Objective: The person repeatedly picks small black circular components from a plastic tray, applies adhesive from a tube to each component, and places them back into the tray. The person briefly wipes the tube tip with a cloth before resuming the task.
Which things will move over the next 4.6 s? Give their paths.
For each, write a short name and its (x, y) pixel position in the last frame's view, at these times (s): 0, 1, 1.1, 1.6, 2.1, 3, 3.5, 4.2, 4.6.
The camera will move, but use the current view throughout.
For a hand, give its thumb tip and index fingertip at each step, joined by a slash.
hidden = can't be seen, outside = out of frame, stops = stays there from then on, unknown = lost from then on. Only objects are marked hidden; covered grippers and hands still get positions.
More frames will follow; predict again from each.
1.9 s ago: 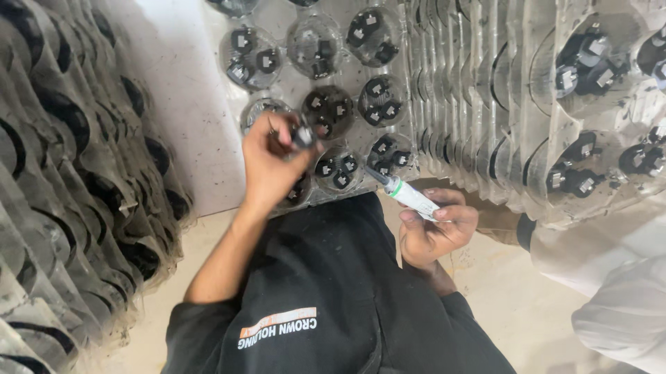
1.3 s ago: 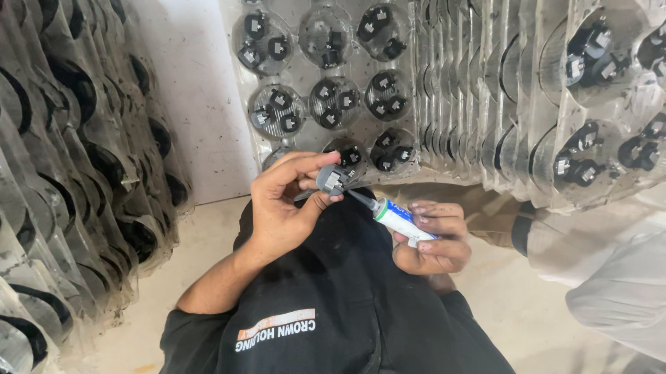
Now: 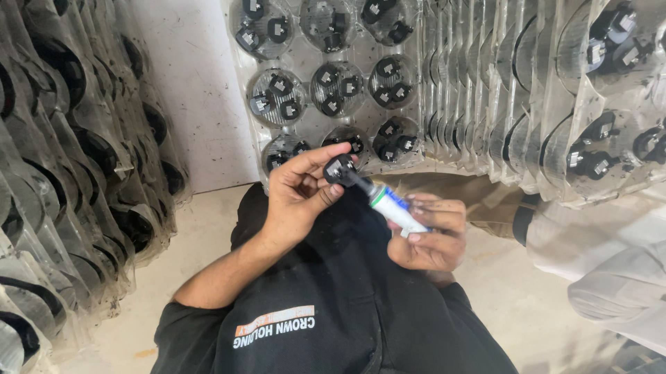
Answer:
white and blue adhesive tube: (395, 210) (401, 209) (402, 209) (418, 204) (427, 199) (433, 200) (418, 202) (402, 216) (399, 217)
small black round component: (339, 169) (348, 179) (348, 179) (299, 24) hidden hidden (318, 13) stops
small black round component: (339, 21) (339, 21) (339, 21) (339, 21) (339, 21) (346, 9) (332, 147) (336, 171) (342, 176)
left hand: (345, 188)/(344, 144) (338, 190)/(353, 162) (337, 187)/(356, 162) (299, 36)/(293, 9) (292, 20)/(295, 11) (342, 23)/(343, 2) (343, 163)/(320, 115) (338, 180)/(339, 149) (343, 189)/(347, 154)
right hand: (395, 216)/(417, 229) (400, 214)/(422, 230) (400, 213)/(421, 228) (414, 213)/(442, 224) (425, 210)/(450, 219) (432, 210)/(461, 216) (417, 208)/(451, 216) (398, 223)/(425, 236) (396, 224)/(415, 238)

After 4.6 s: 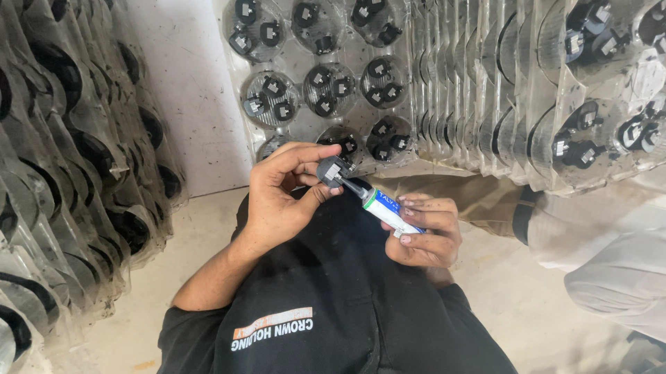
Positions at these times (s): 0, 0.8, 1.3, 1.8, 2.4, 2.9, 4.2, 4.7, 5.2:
white and blue adhesive tube: (390, 212) (393, 212) (402, 209) (399, 208) (422, 205) (422, 196) (406, 196) (398, 206) (393, 209)
small black round component: (332, 171) (335, 166) (352, 181) (347, 179) (323, 37) (329, 28) (335, 23) stops
small black round component: (325, 45) (325, 45) (325, 45) (325, 45) hidden hidden (330, 150) (332, 165) (336, 170)
left hand: (334, 185)/(336, 150) (340, 183)/(339, 144) (352, 196)/(360, 162) (341, 191)/(352, 163) (327, 54)/(313, 28) (332, 40)/(321, 15) (336, 166)/(307, 141) (336, 178)/(330, 146) (339, 186)/(338, 151)
right hand: (387, 220)/(406, 232) (390, 215)/(407, 232) (399, 216)/(425, 230) (396, 211)/(417, 230) (418, 214)/(448, 225) (419, 204)/(446, 214) (401, 197)/(436, 208) (392, 215)/(421, 224) (392, 213)/(412, 229)

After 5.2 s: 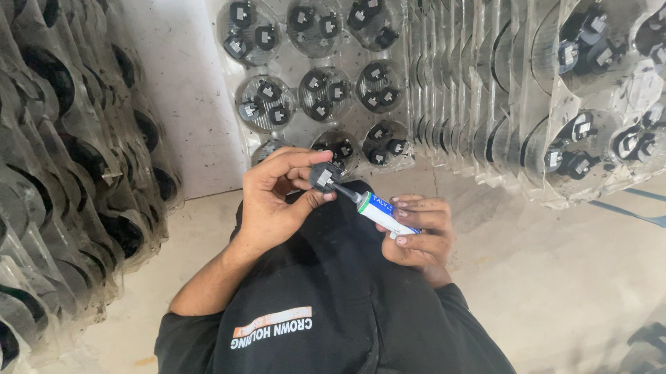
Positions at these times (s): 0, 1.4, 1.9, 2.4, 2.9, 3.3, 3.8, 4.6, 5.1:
white and blue adhesive tube: (384, 215) (392, 210) (392, 211) (428, 213) (429, 211) (440, 202) (422, 205) (430, 184) (420, 193)
small black round component: (324, 177) (343, 183) (339, 184) (310, 67) (311, 46) (308, 44) (317, 44) stops
small black round component: hidden hidden hidden hidden hidden hidden hidden (328, 99) (349, 159)
left hand: (330, 191)/(329, 157) (342, 198)/(351, 165) (331, 193)/(343, 168) (315, 77)/(300, 54) (319, 51)/(292, 49) (312, 52)/(287, 50) unknown
right hand: (383, 218)/(402, 235) (389, 210)/(411, 231) (391, 208)/(411, 229) (424, 220)/(448, 235) (426, 218)/(451, 230) (436, 211)/(464, 219) (415, 212)/(445, 220) (426, 193)/(461, 194) (412, 190)/(447, 209)

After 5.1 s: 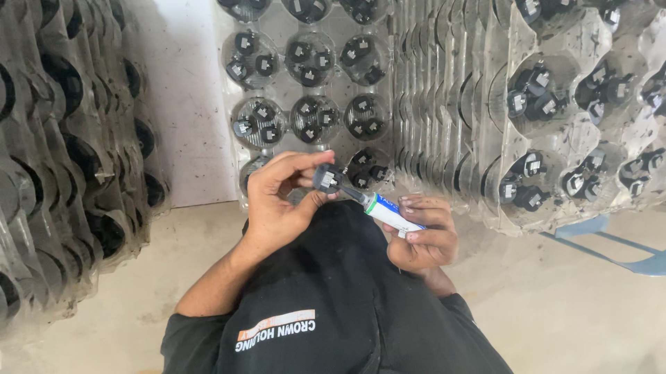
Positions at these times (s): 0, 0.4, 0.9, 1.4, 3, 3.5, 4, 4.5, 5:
white and blue adhesive tube: (392, 215) (385, 221) (388, 227) (405, 230) (394, 214) (393, 207) (398, 210) (404, 209) (394, 179)
small black round component: (328, 179) (330, 182) (333, 184) (347, 196) hidden hidden hidden hidden hidden
small black round component: hidden hidden hidden hidden hidden hidden hidden (331, 158) (437, 283)
left hand: (328, 189)/(328, 157) (328, 196)/(332, 162) (332, 200)/(335, 165) (347, 209)/(351, 176) unknown
right hand: (386, 212)/(415, 232) (385, 220)/(402, 241) (389, 227)/(405, 247) (396, 229)/(422, 248) (392, 219)/(412, 230) (391, 213)/(410, 221) (399, 215)/(420, 220) (397, 212)/(429, 219) (395, 185)/(410, 198)

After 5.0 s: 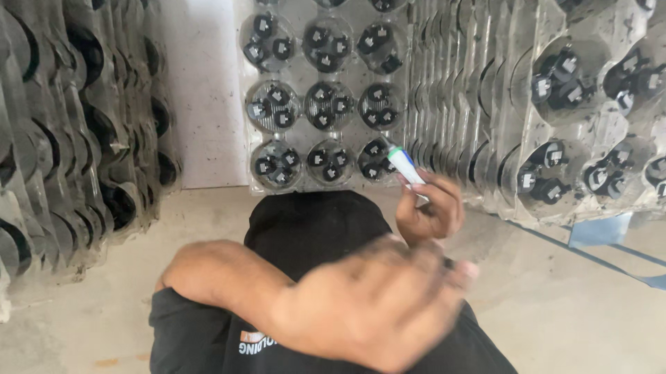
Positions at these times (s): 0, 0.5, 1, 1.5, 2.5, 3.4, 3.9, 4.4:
white and blue adhesive tube: (406, 168) (387, 177) (419, 210) (382, 223) (359, 224) (366, 218) (398, 212) (406, 206)
small black round component: (447, 265) (376, 210) (330, 174) (316, 182) (301, 179) (316, 188) (310, 135) outside
left hand: (434, 286)/(448, 261) (551, 349)/(534, 309) (331, 180)/(339, 148) (314, 194)/(318, 162) (309, 195)/(306, 157) (310, 200)/(322, 172) (311, 155)/(309, 126) (322, 8)/outside
right hand: (407, 174)/(422, 187) (389, 184)/(406, 192) (415, 210)/(446, 223) (378, 222)/(402, 238) (358, 231)/(374, 242) (363, 216)/(381, 239) (390, 213)/(416, 231) (403, 209)/(424, 223)

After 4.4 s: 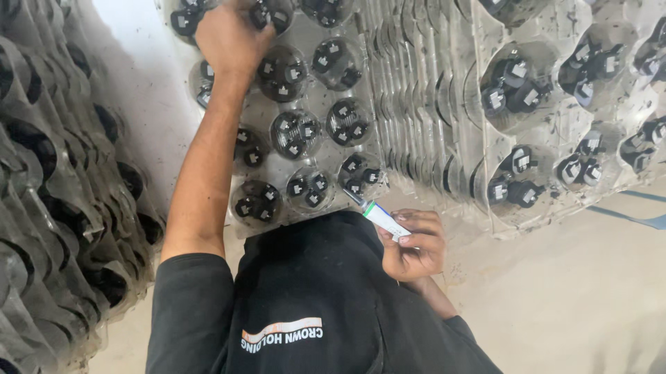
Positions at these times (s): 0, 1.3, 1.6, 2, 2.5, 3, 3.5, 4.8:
white and blue adhesive tube: (386, 221) (391, 209) (367, 217) (349, 236) (341, 239) (344, 244) (348, 239) (368, 227)
small black round component: hidden (259, 68) (276, 171) (288, 200) (285, 205) (287, 204) (293, 207) (278, 163)
left hand: (267, 28)/(246, 10) (261, 82)/(244, 61) (283, 181)/(258, 161) (292, 210)/(284, 181) (288, 219)/(284, 184) (294, 221)/(289, 185) (300, 222)/(296, 186) (282, 178)/(274, 155)
right hand: (385, 225)/(407, 237) (388, 216)/(414, 220) (365, 222)/(396, 225) (343, 231)/(372, 252) (343, 235)/(361, 257) (347, 239)/(362, 263) (351, 237)/(368, 258) (365, 228)/(387, 244)

